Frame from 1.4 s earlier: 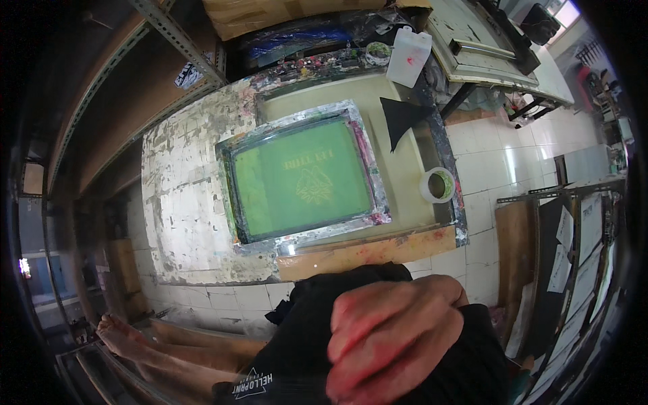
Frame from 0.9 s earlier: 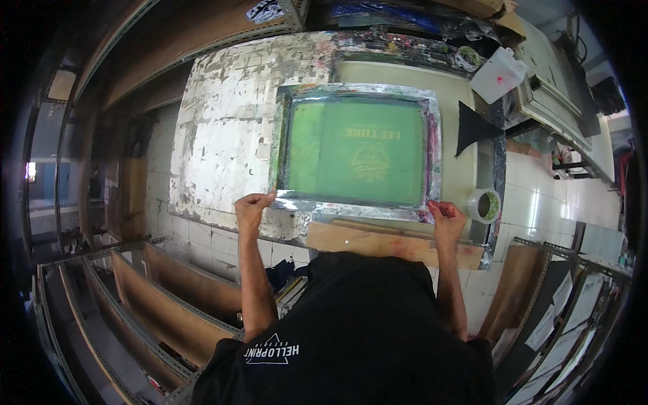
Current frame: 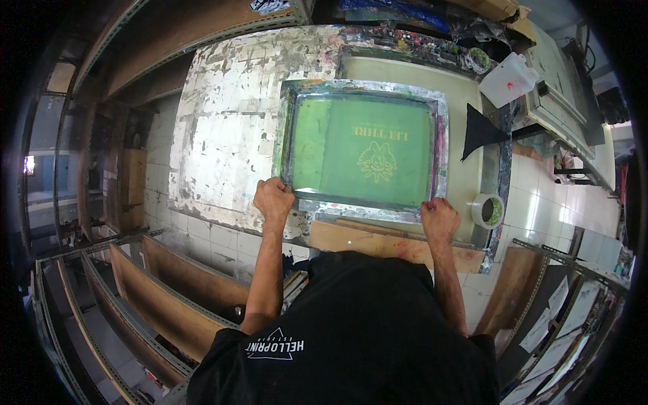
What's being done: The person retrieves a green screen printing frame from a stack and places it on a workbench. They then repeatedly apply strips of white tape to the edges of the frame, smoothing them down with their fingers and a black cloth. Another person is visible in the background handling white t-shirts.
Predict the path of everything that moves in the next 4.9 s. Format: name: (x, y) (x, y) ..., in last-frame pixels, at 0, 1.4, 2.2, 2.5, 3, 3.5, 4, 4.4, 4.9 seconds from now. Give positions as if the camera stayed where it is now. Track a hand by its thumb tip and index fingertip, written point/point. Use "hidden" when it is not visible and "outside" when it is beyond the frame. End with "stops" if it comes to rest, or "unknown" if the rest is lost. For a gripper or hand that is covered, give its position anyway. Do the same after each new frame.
black cloth: (480, 132) (478, 128) (356, 186) (407, 200) (297, 188) (290, 182) (292, 186) (406, 199) (414, 199)
left hand: (286, 189)/(282, 190) (284, 191)/(261, 185) (315, 211)/(295, 193) (318, 211)/(296, 195) (318, 210)/(286, 190) (320, 210)/(285, 187) (319, 210)/(289, 184) (319, 209)/(294, 193) (320, 209)/(291, 192)
right hand: (427, 204)/(432, 206) (470, 139)/(487, 132) (368, 194)/(367, 192) (423, 203)/(424, 202) (313, 190)/(316, 187) (299, 188)/(297, 185) (299, 191)/(308, 191) (413, 201)/(422, 201) (424, 202)/(423, 196)

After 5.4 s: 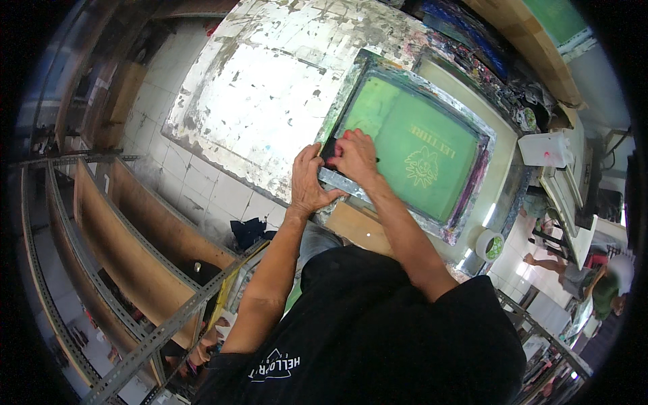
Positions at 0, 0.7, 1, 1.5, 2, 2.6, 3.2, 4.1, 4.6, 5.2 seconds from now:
green screen printing frame: (409, 145) (409, 145) (409, 145) (409, 145) (409, 145) (395, 140) (421, 152) (419, 163) (437, 165) (437, 165)
black cloth: (330, 151) (440, 209) (441, 199) (367, 173) (398, 154) (513, 198) stops
roll of whitish clear tape: (490, 245) (490, 245) (490, 245) (490, 245) (490, 245) (490, 245) (490, 245) (488, 244) (477, 219) (452, 207)
left hand: (350, 191)/(323, 162) (347, 190)/(323, 162) (349, 191)/(324, 163) (350, 192)/(324, 162) (348, 191)/(321, 153) (366, 214)/(356, 206) (383, 154)/(366, 137) (339, 192)/(344, 159) (399, 175)/(399, 154) (407, 163)/(404, 164)
right hand: (330, 160)/(338, 155) (450, 214)/(451, 208) (450, 202)/(448, 199) (376, 184)/(379, 179) (395, 163)/(400, 159) (474, 130)/(487, 118) (482, 207)/(490, 208) (472, 255)/(482, 250) (465, 234)/(472, 225) (439, 226)/(453, 205)

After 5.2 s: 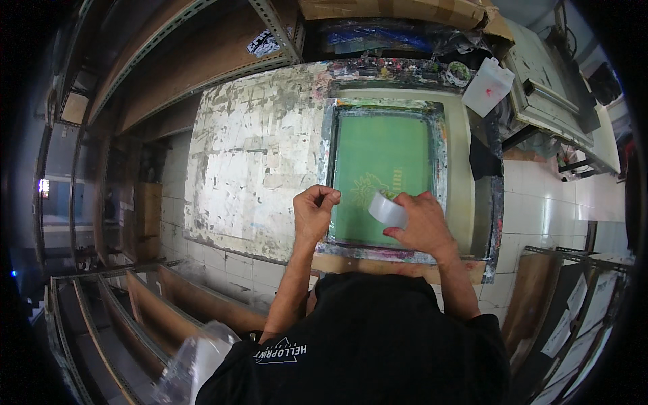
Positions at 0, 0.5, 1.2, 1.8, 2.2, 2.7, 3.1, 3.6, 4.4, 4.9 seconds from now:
roll of whitish clear tape: (388, 211) (419, 210) (463, 203) (480, 235) (481, 343) (487, 188) (481, 216) stops
strip of clear tape: hidden hidden hidden hidden hidden (214, 348) (215, 333) (231, 323) (385, 107) (383, 109)
left hand: (337, 193)/(336, 195) (328, 191)/(324, 195) (308, 197)/(304, 202) (155, 218)/(160, 213) (103, 286)/(98, 271) (110, 282)/(108, 269) (121, 257)/(121, 248) (119, 233)/(120, 223) (331, 116)/(323, 104) (340, 121)/(327, 110)
right hand: (391, 231)/(398, 207) (428, 225)/(430, 204) (453, 208)/(458, 194) (461, 279)/(472, 284) outside (478, 195)/(491, 199) (469, 220)/(475, 217) (407, 339)/(432, 324) (439, 124)/(444, 118) (431, 126)/(437, 114)

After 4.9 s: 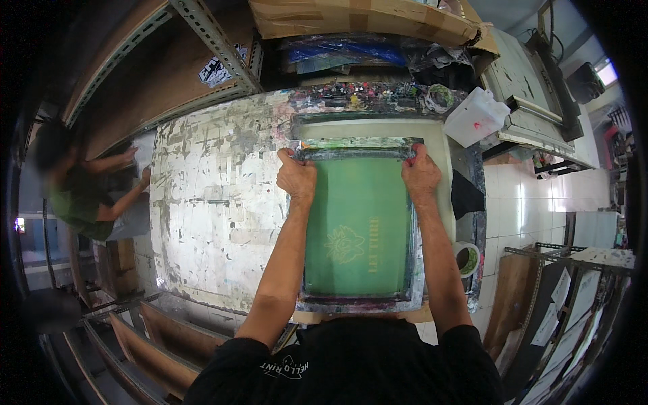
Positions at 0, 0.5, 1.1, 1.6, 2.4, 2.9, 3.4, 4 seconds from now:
black cloth: (467, 195) (467, 195) (467, 195) (455, 186) (337, 155) (328, 151) (400, 148) (412, 143)
left hand: (306, 162)/(291, 151) (306, 163)/(294, 153) (301, 160)/(286, 150) (310, 201)/(282, 184) (313, 208)/(289, 190) stops
right hand: (408, 161)/(415, 148) (407, 163)/(412, 147) (410, 158)/(425, 143) (458, 195)/(460, 188) (321, 172)/(324, 158) (317, 172)/(320, 155) (387, 159)/(397, 156) (418, 149)/(416, 141)

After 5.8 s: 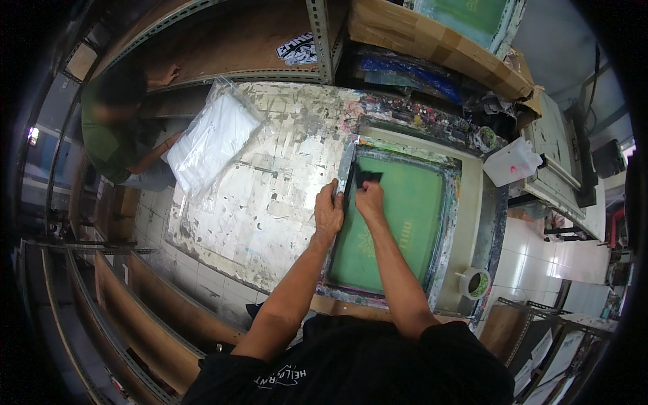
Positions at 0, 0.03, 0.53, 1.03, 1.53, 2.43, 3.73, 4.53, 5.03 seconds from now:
black cloth: (367, 176) (370, 172) (362, 167) (363, 157) (398, 122) (358, 151) (372, 154) (402, 160) (438, 197)
right hand: (360, 186)/(360, 189) (361, 181)/(362, 184) (361, 150)/(362, 145) (371, 143)/(375, 143) (403, 130)/(408, 129) (357, 154)/(360, 147) (375, 174)/(374, 158) (399, 174)/(398, 165) (432, 210)/(433, 209)

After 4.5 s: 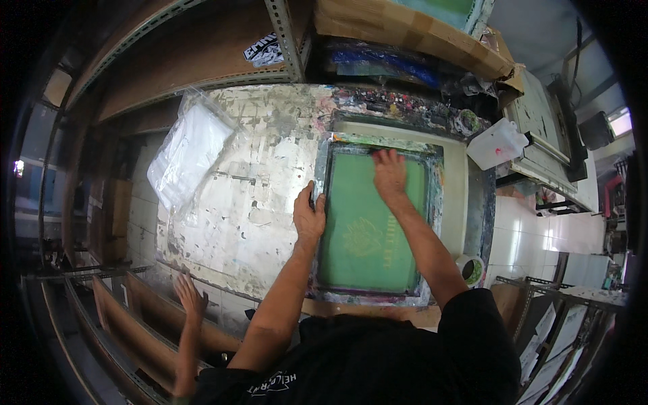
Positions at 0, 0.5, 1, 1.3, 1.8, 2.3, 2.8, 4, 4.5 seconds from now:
black cloth: (382, 152) (422, 187) (479, 234) (478, 241) stops
roll of whitish clear tape: (470, 269) (470, 269) (470, 269) (471, 274) (441, 287) (390, 289) (408, 281) (476, 298) (487, 399)
left hand: (322, 197)/(311, 184) (323, 194)/(312, 181) (350, 273)/(349, 251) (344, 302)/(347, 288) (374, 265)/(376, 248) (361, 259)/(358, 256) (341, 247)/(334, 251) (263, 239)/(263, 241) (86, 332)/(95, 328)
right hand: (380, 166)/(379, 157) (417, 200)/(419, 199) (473, 239)/(484, 228) (457, 275)/(471, 265) (436, 289)/(441, 276) (390, 297)/(399, 278) (413, 282)/(418, 262) (451, 284)/(457, 276) outside

